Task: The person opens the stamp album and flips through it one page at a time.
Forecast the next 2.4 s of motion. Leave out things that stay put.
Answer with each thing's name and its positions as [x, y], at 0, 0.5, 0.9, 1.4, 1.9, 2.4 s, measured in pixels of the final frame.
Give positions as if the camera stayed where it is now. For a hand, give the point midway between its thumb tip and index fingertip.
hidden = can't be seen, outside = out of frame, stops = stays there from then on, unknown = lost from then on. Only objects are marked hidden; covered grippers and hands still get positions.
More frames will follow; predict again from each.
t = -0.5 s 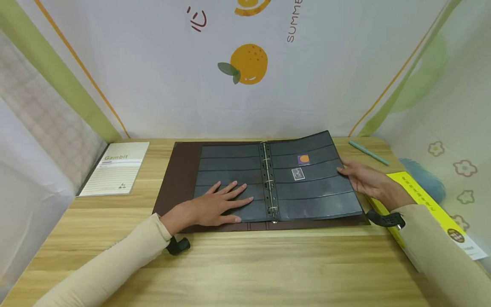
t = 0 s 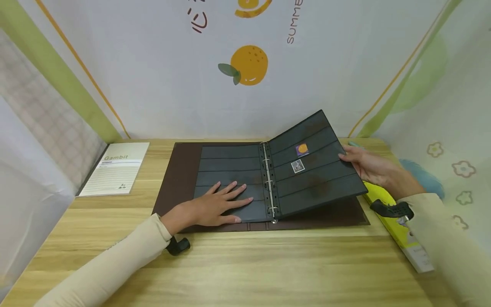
black album page with stamps: hidden [309, 156] [298, 151] [295, 149] [287, 142] hidden

